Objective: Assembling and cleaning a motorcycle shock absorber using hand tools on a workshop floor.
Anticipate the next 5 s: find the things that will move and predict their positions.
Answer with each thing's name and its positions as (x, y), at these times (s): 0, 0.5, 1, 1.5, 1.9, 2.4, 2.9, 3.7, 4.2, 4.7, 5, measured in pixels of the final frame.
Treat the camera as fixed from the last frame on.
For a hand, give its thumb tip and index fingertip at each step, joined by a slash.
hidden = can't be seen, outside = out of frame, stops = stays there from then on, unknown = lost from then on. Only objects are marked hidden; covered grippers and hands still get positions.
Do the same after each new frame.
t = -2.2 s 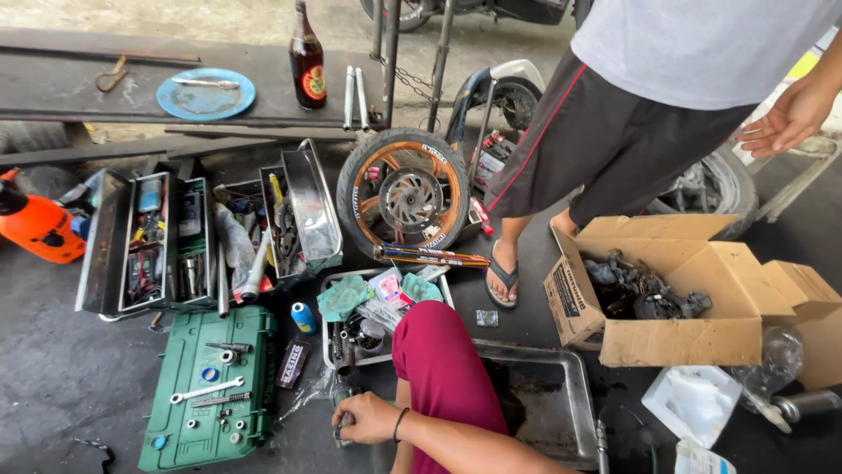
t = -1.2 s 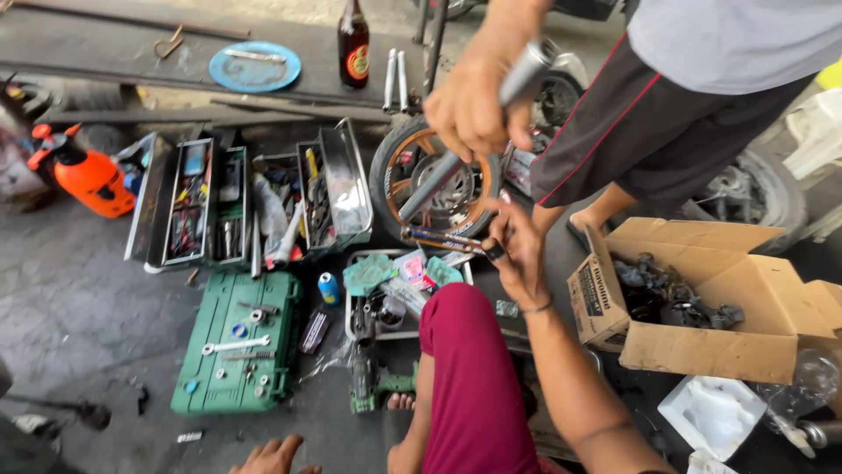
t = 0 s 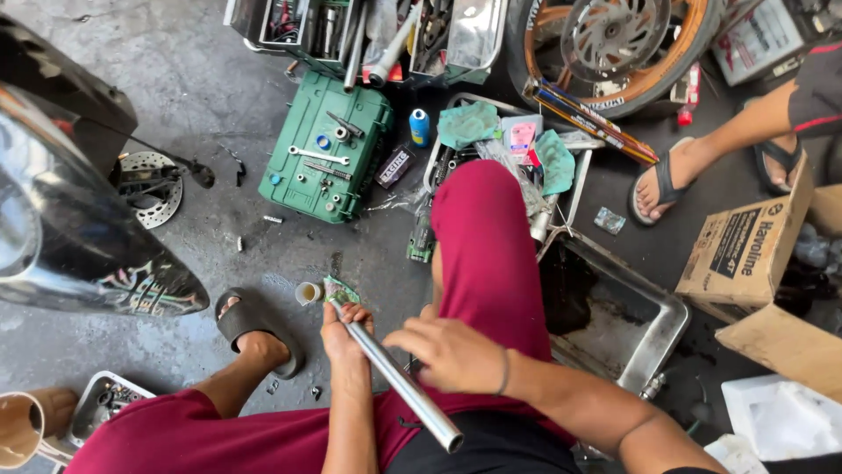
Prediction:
chrome fork tube: (399, 378) (375, 361) (371, 368) (347, 365) (353, 364) (348, 359) (349, 342) (388, 351) (397, 367) (410, 357) (416, 352)
metal air blow gun: (653, 387) (653, 387) (653, 387) (653, 387) (653, 387) (653, 387) (653, 387) (653, 387) (667, 456) (672, 389) (586, 386)
left hand: (327, 301)/(341, 308) (282, 315)/(270, 333) (282, 336)/(289, 329) (274, 353)/(272, 346) (277, 356)/(273, 345) (263, 342)/(273, 335) (286, 300)/(303, 298) (326, 295)/(343, 304) (335, 311)/(328, 308) (335, 324)/(336, 321) (338, 330)/(338, 329)
right hand: (425, 366)/(388, 344) (521, 205)/(506, 188) (386, 161)/(372, 160) (361, 115)/(352, 107) (366, 109)/(354, 107) (419, 180)/(404, 164) (584, 408)/(577, 395) (641, 433)/(624, 408) (677, 470)/(669, 455) (690, 413)/(663, 376) (603, 405)/(576, 375)

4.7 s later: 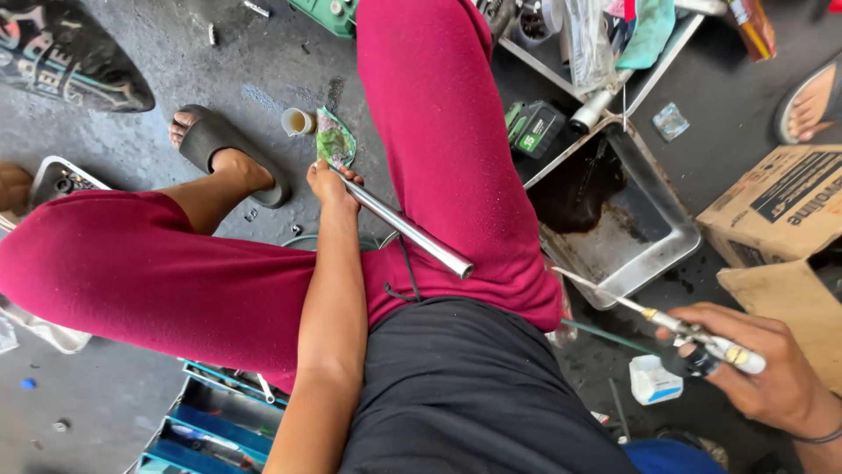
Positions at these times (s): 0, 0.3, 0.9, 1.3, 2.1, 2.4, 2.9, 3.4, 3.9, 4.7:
chrome fork tube: (400, 221) (412, 218) (422, 218) (425, 220) (424, 219) (426, 220) (419, 219) (389, 219) (387, 225) (396, 216)
metal air blow gun: (691, 334) (617, 319) (555, 317) (539, 314) (502, 309) (500, 309) (573, 325) (618, 344) (566, 341) (567, 323)
teal rag with red and navy patches: (647, 33) (647, 33) (647, 33) (647, 33) (647, 33) (647, 33) (647, 33) (647, 33) (647, 33) outside
left hand: (321, 164)/(322, 161) (323, 173)/(324, 172) (326, 171)/(328, 173) (327, 171)/(330, 171) (328, 172)/(329, 173) (328, 172)/(330, 173) (332, 164)/(331, 171) (343, 159)/(342, 160) (328, 167)/(326, 166) (310, 165)/(309, 165)
right hand: (696, 360)/(678, 315) (626, 345)/(595, 298) (548, 330)/(543, 304) (535, 335)/(542, 315) (497, 327)/(502, 308) (492, 320)/(502, 303) (572, 335)/(556, 307) (608, 340)/(607, 345) (570, 334)/(568, 314) (632, 32)/(645, 23)

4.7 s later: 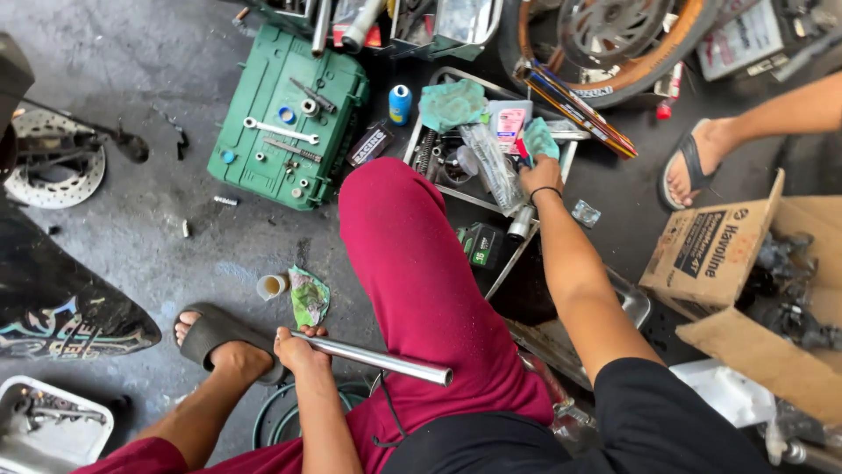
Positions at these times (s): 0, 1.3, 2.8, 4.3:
chrome fork tube: (371, 357) (333, 362) (345, 444) (414, 451)
teal rag with red and navy patches: (539, 141) (460, 343) (463, 371) (506, 360)
left hand: (280, 330)/(279, 330) (177, 385)/(170, 383) outside (499, 374)/(516, 353)
right hand: (523, 166)/(531, 158) (453, 320)/(452, 328) (467, 409)/(459, 373) (592, 408)/(593, 402)

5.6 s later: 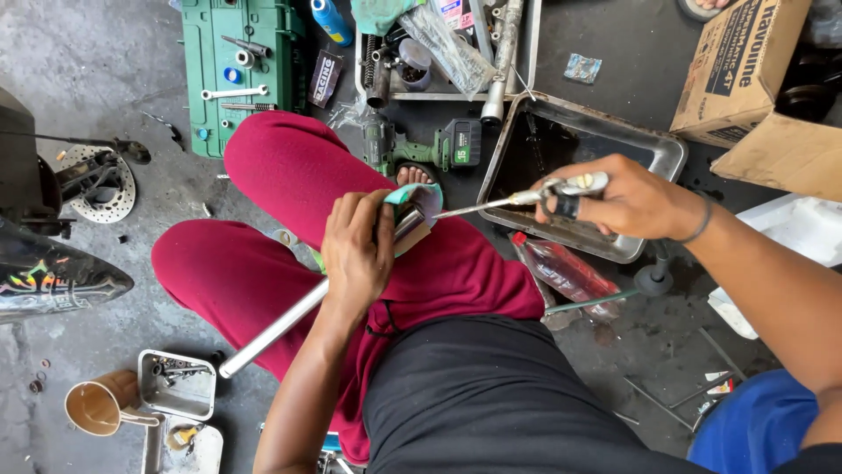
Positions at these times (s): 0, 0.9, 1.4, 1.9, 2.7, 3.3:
chrome fork tube: (305, 305) (357, 288) (410, 280) (387, 286) (380, 295) (413, 281)
metal air blow gun: (553, 191) (659, 144) (651, 138) (642, 130) (592, 180) (624, 175)
teal rag with red and navy patches: (414, 204) (495, 222) (539, 208) (492, 219) (502, 217) (531, 215)
left hand: (388, 208)/(389, 198) (469, 213)/(468, 214) (512, 203)/(515, 213) (503, 236)/(481, 207) (506, 245)/(501, 233) (528, 229)/(520, 220)
right hand: (558, 209)/(538, 216) (657, 116)/(627, 145) unknown

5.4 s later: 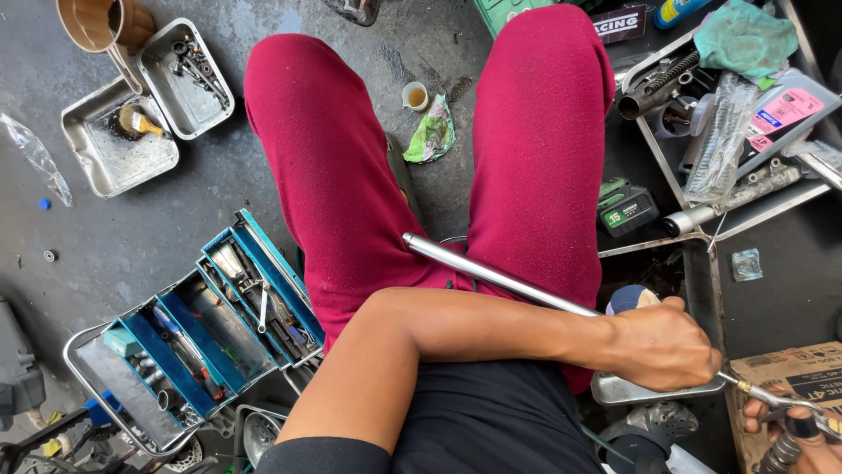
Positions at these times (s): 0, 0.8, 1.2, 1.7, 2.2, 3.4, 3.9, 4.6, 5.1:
chrome fork tube: (533, 290) (526, 286) (527, 284) (521, 281) (523, 281) (515, 272) (501, 265) (508, 276) (516, 289)
metal air blow gun: (783, 403) (765, 392) (760, 388) (747, 386) (740, 389) (707, 376) (706, 375) (697, 377) (731, 449)
teal rag with red and navy patches: (631, 300) (622, 296) (619, 293) (617, 290) (617, 293) (612, 284) (609, 282) (616, 290) (655, 374)
left hand: (696, 363)/(679, 360) (684, 355)/(666, 357) (682, 351)/(662, 350) (672, 349)/(657, 347) (678, 354)/(665, 349) (663, 348)/(644, 343) (654, 346)/(634, 345) (661, 361)/(650, 348) (633, 381)/(646, 360)
right hand: (788, 394)/(752, 413) (778, 389)/(740, 407) (775, 389)/(742, 406) (766, 384)/(733, 403) (755, 385)/(705, 385) (728, 372)/(681, 387) (728, 385)/(692, 392) (716, 393)/(678, 383) (755, 461)/(717, 435)

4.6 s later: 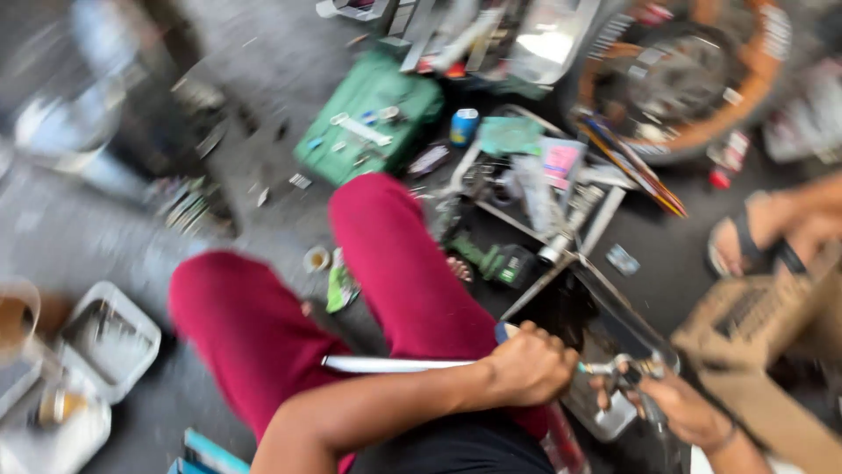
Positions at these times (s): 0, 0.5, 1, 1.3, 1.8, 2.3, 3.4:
metal air blow gun: (621, 370) (691, 418) (541, 462) (546, 446) hidden hidden outside
teal rag with red and navy patches: (508, 333) (563, 382) (567, 388) (517, 337) (386, 262) (391, 249) hidden
left hand: (566, 369)/(556, 364) (553, 398)/(549, 374) (562, 400)/(552, 376) (535, 338)/(509, 335) (400, 252)/(381, 263) (396, 233)/(381, 247) unknown
right hand: (624, 374)/(603, 382) (696, 415)/(664, 410) (553, 457)/outside (556, 448)/(563, 450) (472, 241)/(487, 213) (446, 214)/(451, 177) outside

